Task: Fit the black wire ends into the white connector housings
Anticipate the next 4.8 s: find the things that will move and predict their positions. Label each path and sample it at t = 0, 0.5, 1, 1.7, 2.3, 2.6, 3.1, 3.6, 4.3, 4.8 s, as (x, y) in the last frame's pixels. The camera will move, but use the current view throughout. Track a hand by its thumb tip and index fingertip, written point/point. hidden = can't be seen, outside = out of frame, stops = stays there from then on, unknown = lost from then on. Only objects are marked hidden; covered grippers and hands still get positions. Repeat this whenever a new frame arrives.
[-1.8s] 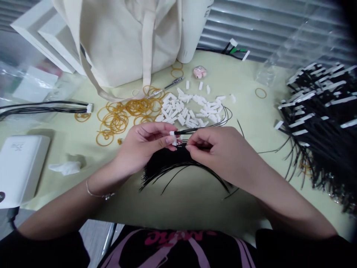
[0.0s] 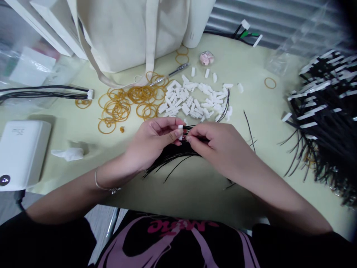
left hand: (186, 133)/(187, 126) (185, 130)/(185, 123) (185, 130)/(185, 124) (185, 129)/(184, 123) (185, 128)/(183, 122) (185, 129)/(183, 122) (185, 128)/(183, 122) (184, 129)/(183, 124) (182, 127)/(182, 116) (183, 130)/(181, 118)
right hand: (191, 138)/(192, 146) (197, 137)/(197, 143) (195, 137)/(195, 142) (194, 136)/(193, 140) (193, 136)/(193, 136) (192, 137)/(192, 139) (191, 137)/(191, 138) (189, 137)/(187, 137) (192, 132)/(192, 133) (195, 135)/(196, 136)

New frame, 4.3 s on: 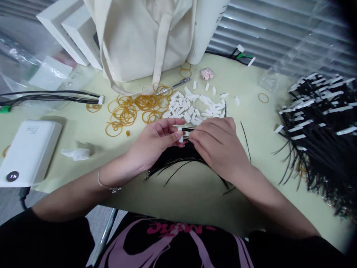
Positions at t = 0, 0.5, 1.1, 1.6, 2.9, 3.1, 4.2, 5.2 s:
white connector with black wires attached: (186, 132) (189, 133) (188, 136) (189, 137) (190, 132) (190, 134) (228, 162) (213, 127)
single black wire: (247, 143) (247, 143) (247, 143) (247, 143) (247, 143) (247, 143) (247, 143) (239, 160)
left hand: (185, 133)/(185, 123) (187, 136)/(184, 126) (187, 137)/(183, 128) (186, 138)/(184, 132) (186, 133)/(168, 132) (187, 137)/(171, 136) (181, 155)/(191, 136) (192, 118)/(191, 113)
right hand: (194, 138)/(194, 139) (197, 141)/(197, 142) (195, 142)/(196, 142) (194, 143)/(195, 145) (201, 142)/(200, 147) (196, 143)/(196, 148) (293, 174)/(275, 163) (236, 127)/(241, 126)

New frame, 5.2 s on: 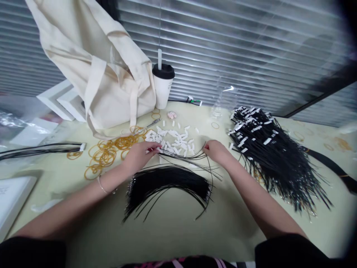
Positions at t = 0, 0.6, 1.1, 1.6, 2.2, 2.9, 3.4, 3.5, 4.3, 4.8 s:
white connector with black wires attached: (178, 156) (174, 149) (163, 148) (162, 151) (161, 155) (169, 154) (161, 151) stops
single black wire: (212, 179) (224, 162) hidden hidden hidden hidden hidden hidden hidden hidden
right hand: (202, 151)/(206, 149) (224, 129)/(227, 132) (173, 143)/(169, 143) (167, 149)/(166, 148) (165, 152)/(162, 152) (153, 208)/(154, 209) (165, 148)/(166, 150) (165, 149)/(167, 151) (168, 148)/(167, 150) (164, 149)/(163, 151)

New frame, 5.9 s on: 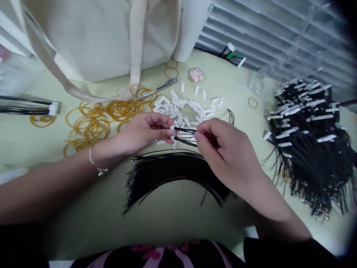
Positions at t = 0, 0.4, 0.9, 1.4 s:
white connector with black wires attached: (185, 134) (184, 134) (182, 135) (190, 142)
right hand: (199, 139)/(198, 143) (196, 133)/(195, 138) (189, 134)/(190, 138) (197, 153)/(194, 133)

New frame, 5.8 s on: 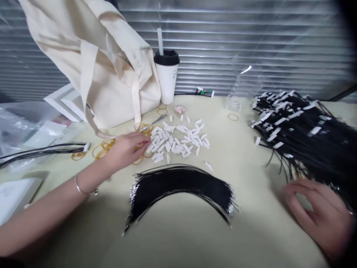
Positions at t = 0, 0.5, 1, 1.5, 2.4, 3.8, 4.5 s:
small white connector housing: hidden hidden (156, 152) (148, 144) (149, 146) (153, 168) (158, 191)
small bunch of black wires: hidden hidden hidden hidden hidden (171, 164) (168, 186)
left hand: (150, 144)/(151, 144) (172, 156)/(174, 156) (157, 162)/(158, 150) (148, 145)/(147, 144) (151, 146)/(148, 145) (156, 171)/(161, 166) (163, 199)/(160, 190)

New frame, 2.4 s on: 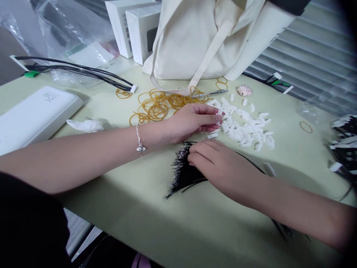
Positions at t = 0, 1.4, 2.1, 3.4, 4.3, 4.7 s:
small white connector housing: (220, 118) (250, 147) (241, 179) (234, 177) (233, 180) (234, 182)
small bunch of black wires: hidden (270, 152) (240, 176) (244, 183) stops
left hand: (222, 119)/(221, 117) (258, 153)/(260, 149) (252, 191)/(240, 177) (239, 187)/(228, 176) (241, 192)/(228, 179) (240, 195)/(229, 182)
right hand: (198, 162)/(193, 163) (283, 152)/(270, 166) (251, 176)/(240, 187) (253, 184)/(248, 196) (253, 185)/(251, 199) (251, 187)/(245, 200)

